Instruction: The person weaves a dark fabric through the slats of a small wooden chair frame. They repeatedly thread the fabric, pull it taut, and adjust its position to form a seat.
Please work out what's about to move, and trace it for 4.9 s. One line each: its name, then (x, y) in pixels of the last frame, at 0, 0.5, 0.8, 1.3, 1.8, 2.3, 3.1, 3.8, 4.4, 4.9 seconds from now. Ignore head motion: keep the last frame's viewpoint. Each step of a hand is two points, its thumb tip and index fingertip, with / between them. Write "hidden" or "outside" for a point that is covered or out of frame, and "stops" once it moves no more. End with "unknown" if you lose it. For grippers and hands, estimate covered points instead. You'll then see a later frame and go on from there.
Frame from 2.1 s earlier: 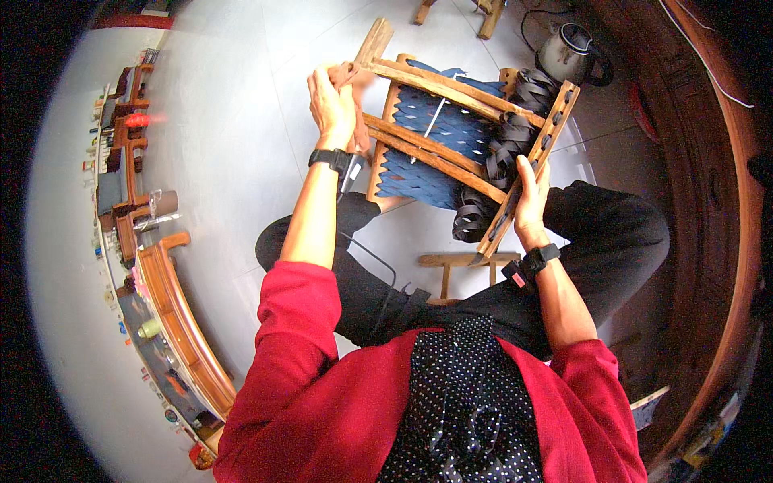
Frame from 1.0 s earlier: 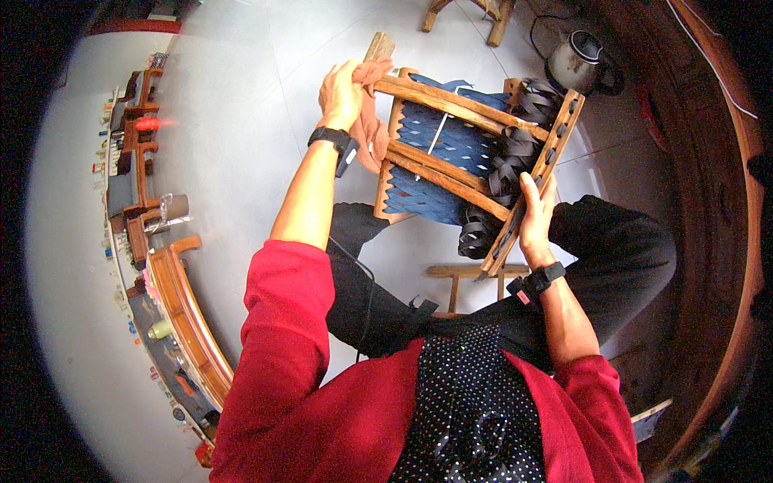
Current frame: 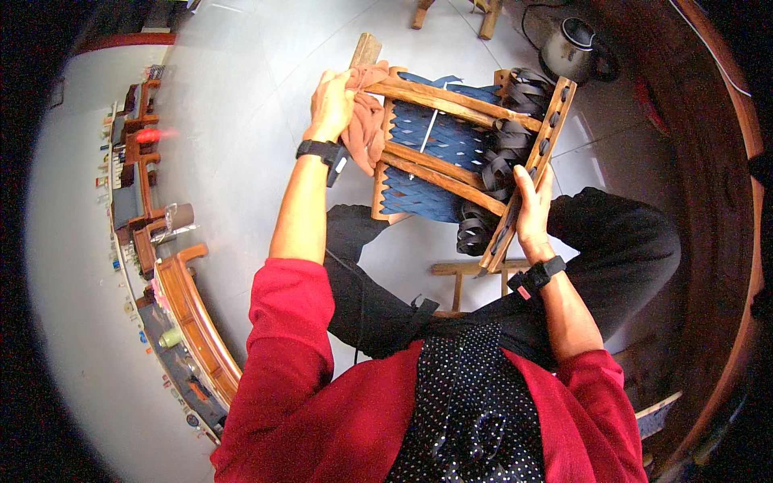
orange-brown cloth: (365, 115) (366, 142) (381, 112) (425, 99) (420, 111) (422, 119) (451, 128) (418, 117) (391, 111) (390, 109)
left hand: (353, 90)/(356, 72) (417, 103)/(420, 83) (365, 88)/(362, 72) (471, 124)/(474, 104) (474, 113)/(476, 97) (478, 114)/(494, 105) (516, 133)/(521, 121) (475, 109)/(473, 100) (377, 78)/(376, 72) (367, 74)/(376, 68)

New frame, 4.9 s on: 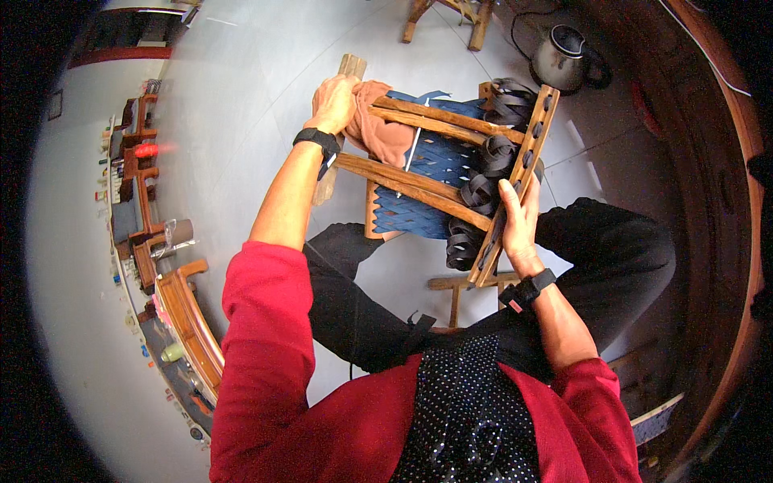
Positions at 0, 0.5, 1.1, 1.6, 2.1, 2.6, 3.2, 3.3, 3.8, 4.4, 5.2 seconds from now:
orange-brown cloth: (378, 123) (404, 133) (404, 135) (375, 126) (364, 125) (388, 125) (401, 145) (418, 124) (416, 108) (429, 145) (292, 160)
left hand: (353, 89)/(362, 83) (393, 107)/(393, 90) (395, 100)/(402, 91) (365, 97)/(364, 87) (345, 92)/(352, 85) (373, 103)/(382, 88) (447, 138)/(453, 120) (409, 119)/(412, 106) (429, 126)/(423, 110) (424, 140)/(431, 121) (269, 148)/(251, 127)

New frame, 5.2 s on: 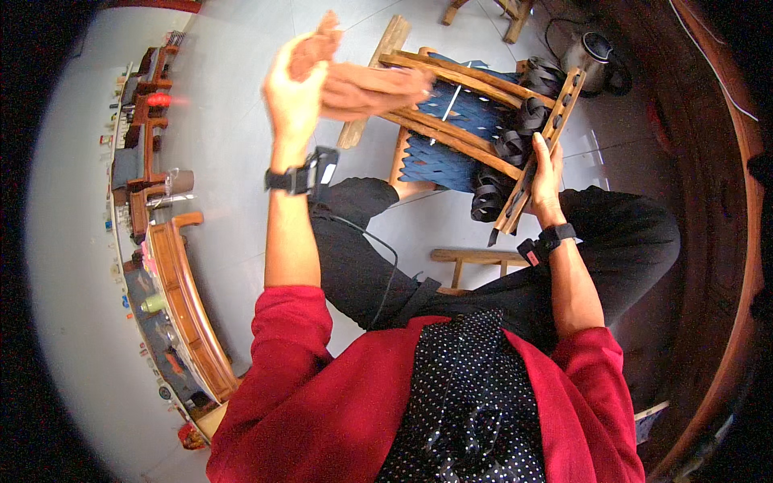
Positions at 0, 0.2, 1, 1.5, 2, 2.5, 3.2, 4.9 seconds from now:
orange-brown cloth: (344, 80) (295, 111) (405, 124) (428, 124) (379, 113) (393, 108) (388, 189) (422, 167)
left hand: (325, 64)/(314, 41) (291, 104)/(274, 89) (403, 133)/(403, 117) (418, 139)/(420, 125) (399, 118)/(389, 114) (405, 120)/(402, 120) (371, 187)/(370, 184) (412, 142)/(413, 127)
right hand: (537, 135)/(541, 131) (542, 134)/(540, 130) (550, 134)/(549, 130) (550, 132)/(547, 128) (546, 130)/(546, 126) (546, 131)/(547, 127) (548, 129)/(565, 125) (557, 151)/(559, 138)

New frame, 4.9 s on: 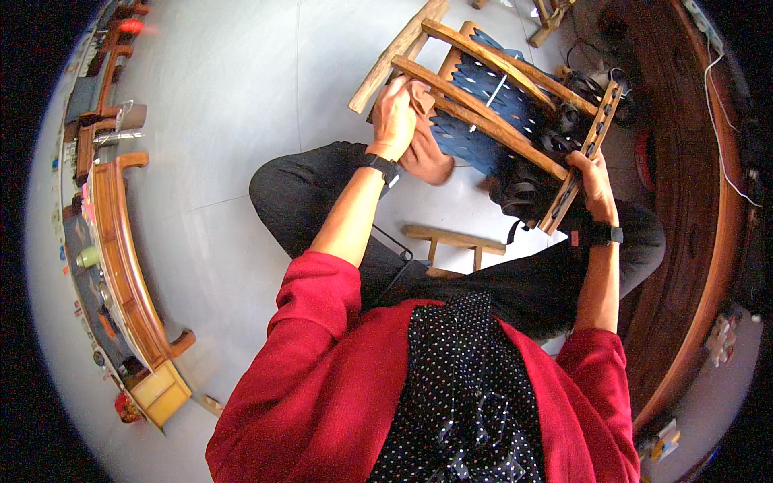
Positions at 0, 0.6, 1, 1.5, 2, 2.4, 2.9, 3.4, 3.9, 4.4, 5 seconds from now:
orange-brown cloth: (422, 135) (417, 129) (436, 105) (434, 116) (437, 137) (442, 131) (435, 148) (441, 157) (454, 189) (479, 185) (458, 206)
left hand: (418, 106)/(425, 90) (410, 103)/(384, 87) (441, 117)/(443, 104) (418, 108)/(420, 86) (424, 124)/(423, 102) (443, 120)/(439, 111) (434, 109)/(433, 101) (440, 118)/(442, 107) (479, 149)/(478, 131) (508, 137)/(521, 127) (500, 136)/(514, 103)
right hand: (568, 156)/(571, 144) (568, 154)/(570, 140) (568, 153)/(571, 140) (568, 149)/(571, 138) (593, 135)/(582, 131) (593, 132)/(582, 130) (591, 134)/(580, 131) (592, 131)/(581, 129) (590, 128)/(580, 126) (578, 128)/(603, 120) (576, 154)/(584, 122)

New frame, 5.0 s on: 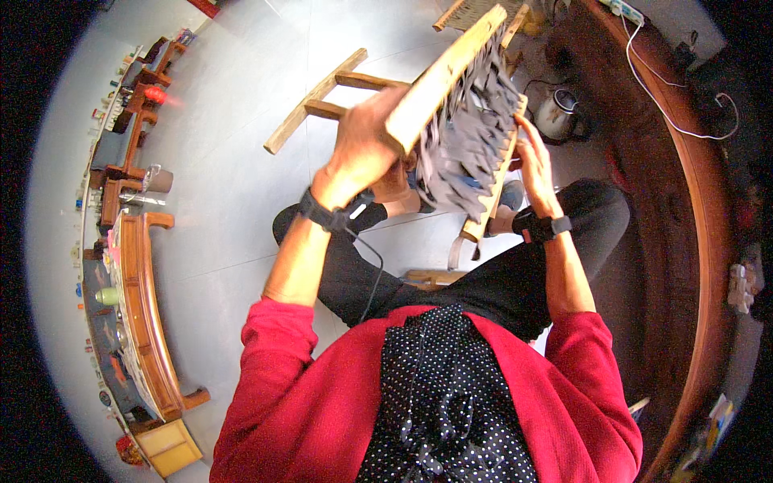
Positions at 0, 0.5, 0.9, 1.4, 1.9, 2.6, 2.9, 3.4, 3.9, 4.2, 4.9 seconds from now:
wooden folding stool with dark straps: (417, 121) (501, 97) (530, 103) (504, 147) (498, 160) (456, 152) (456, 149) (464, 155) (457, 148) (458, 149) (448, 157)
orange-brown cloth: (391, 184) (418, 162) (438, 136) (507, 203) (419, 178) (385, 212) (381, 208) (369, 211) (371, 207) (387, 214) (372, 173)
wooden stool with blue woven seat: (446, 144) (446, 144) (446, 144) (446, 144) (446, 144) (446, 144) (441, 136) (442, 161) (433, 166) (439, 155) (439, 155)
left hand: (408, 119)/(410, 93) (473, 74)/(492, 56) (540, 97)/(548, 106) (539, 159)/(548, 134) (432, 149)/(420, 124) (395, 199)/(379, 185) (394, 190)/(386, 170) (390, 189)/(386, 166) (380, 181)/(371, 170) (389, 181)/(380, 170) (368, 137)/(355, 124)
right hand: (516, 144)/(514, 116) (569, 147)/(600, 34) (616, 125)/(604, 82) (561, 192)/(571, 181) (547, 205)/(559, 194) (526, 183)/(541, 172) (527, 180)/(544, 169) (526, 187)/(547, 175) (516, 193)/(541, 178) (511, 204)/(538, 188) (536, 167)/(541, 167)

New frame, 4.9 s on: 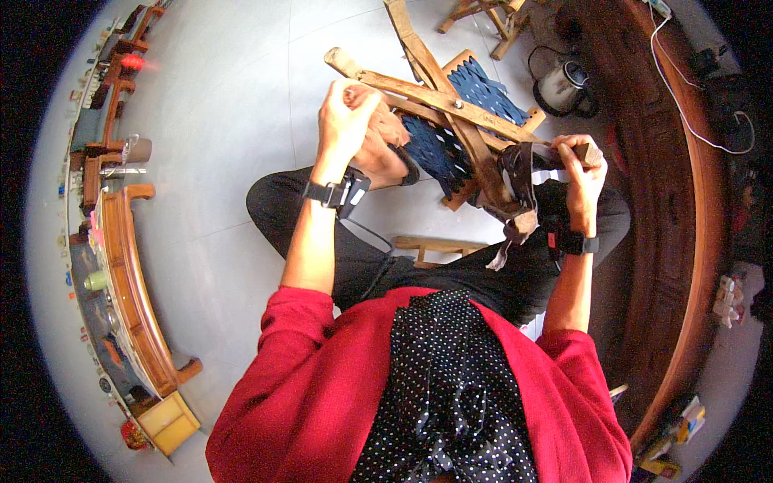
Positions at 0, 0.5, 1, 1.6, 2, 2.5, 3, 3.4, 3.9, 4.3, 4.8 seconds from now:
orange-brown cloth: (380, 135) (401, 107) (406, 119) (408, 110) (425, 115) (410, 106) (405, 111) (401, 109) (394, 118) (397, 117) (414, 122)
left hand: (377, 96)/(362, 81) (398, 80)/(396, 62) (392, 80)/(391, 65) (395, 74)/(392, 61) (407, 84)/(411, 66) (395, 87)/(394, 67) (390, 89)/(388, 71) (390, 92)/(385, 71) (383, 91)/(378, 74) (384, 92)/(382, 70) (397, 93)/(404, 70)
right hand: (557, 146)/(562, 146) (558, 131)/(565, 137) (558, 132)/(567, 139) (561, 131)/(569, 136) (563, 131)/(570, 135) (564, 132)/(572, 135) (568, 130)/(573, 135) (569, 128)/(573, 134) (568, 131)/(574, 135) (566, 130)/(573, 135) (562, 129)/(569, 136)

